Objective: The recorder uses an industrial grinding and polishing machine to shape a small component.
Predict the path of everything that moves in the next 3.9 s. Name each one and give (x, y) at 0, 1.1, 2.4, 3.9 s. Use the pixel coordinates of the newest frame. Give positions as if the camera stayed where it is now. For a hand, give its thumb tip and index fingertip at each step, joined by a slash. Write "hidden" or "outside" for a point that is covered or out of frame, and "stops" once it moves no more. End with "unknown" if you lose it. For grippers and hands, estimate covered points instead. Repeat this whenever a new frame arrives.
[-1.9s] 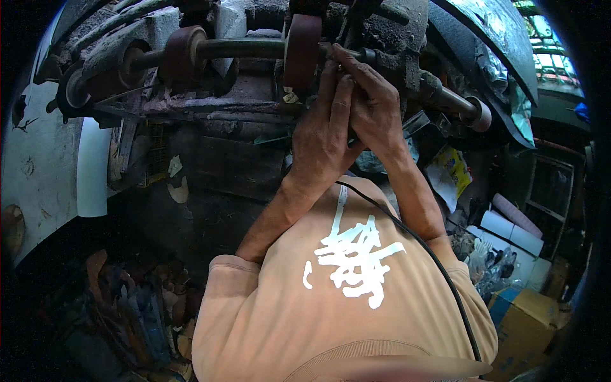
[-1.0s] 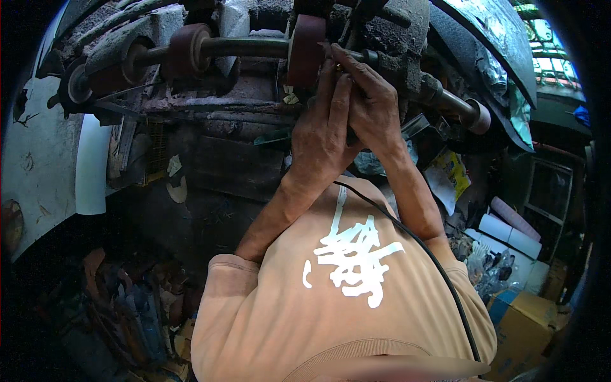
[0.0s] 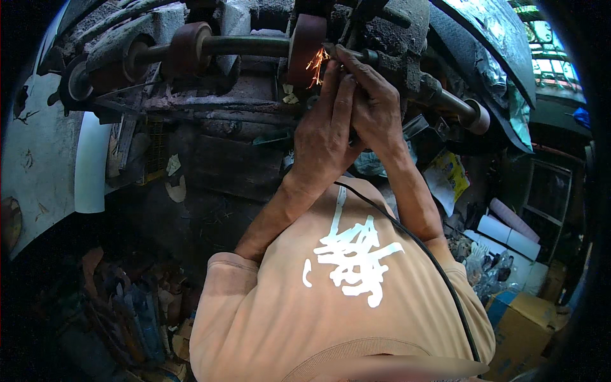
small hooked awl with brass ferrule: (344, 68) (346, 69) (338, 66) (432, 189)
left hand: (369, 131)/(350, 76) (371, 129)/(351, 76) (366, 129)/(344, 72) (418, 175)/(422, 180)
right hand: (345, 83)/(340, 50) (347, 85)/(343, 51) (339, 80)/(334, 49) (428, 203)/(433, 184)

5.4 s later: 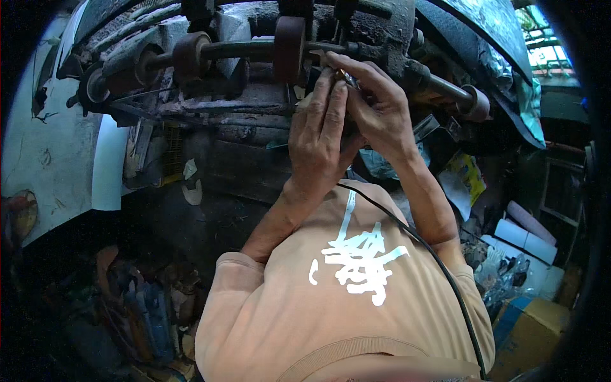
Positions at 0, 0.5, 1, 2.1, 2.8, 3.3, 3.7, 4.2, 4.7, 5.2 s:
small hooked awl with brass ferrule: (346, 77) (333, 65) (337, 66) (336, 65) (335, 64) (336, 65) (334, 65) (334, 69) (427, 165) (443, 192)
left hand: (362, 126)/(341, 81) (354, 115)/(327, 65) (357, 117)/(328, 65) (357, 115)/(326, 64) (356, 114)/(326, 63) (356, 114)/(327, 62) (354, 114)/(324, 62) (353, 121)/(325, 71) (414, 158)/(422, 159) (437, 180)/(443, 189)
right hand: (342, 92)/(334, 57) (333, 76)/(322, 49) (333, 77)/(324, 51) (333, 76)/(323, 49) (330, 77)/(320, 48) (332, 76)/(323, 49) (330, 75)/(320, 47) (330, 81)/(321, 51) (412, 170)/(424, 151) (431, 206)/(447, 186)

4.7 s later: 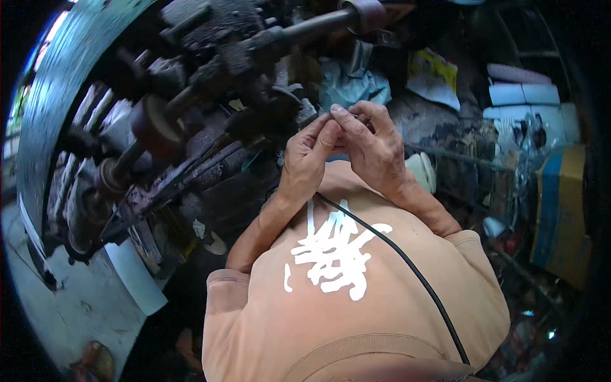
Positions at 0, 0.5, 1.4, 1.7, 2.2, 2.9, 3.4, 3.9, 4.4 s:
small hooked awl with brass ferrule: (353, 118) (397, 125) (388, 118) (326, 114) (188, 114) (195, 106) stops
left hand: (331, 126)/(347, 114) (383, 118)/(397, 120) (378, 105)/(391, 110) (313, 111)/(322, 102) (239, 139)/(203, 140) (240, 128)/(204, 128) (235, 128)/(199, 129) (242, 125)/(206, 126) (239, 126)/(201, 127)
right hand: (345, 133)/(338, 110) (393, 147)/(397, 118) (389, 128)/(390, 104) (329, 125)/(310, 93) (200, 123)/(179, 107) (200, 114)/(181, 103) (195, 119)/(177, 107) (200, 113)/(181, 101) (197, 114)/(180, 104)

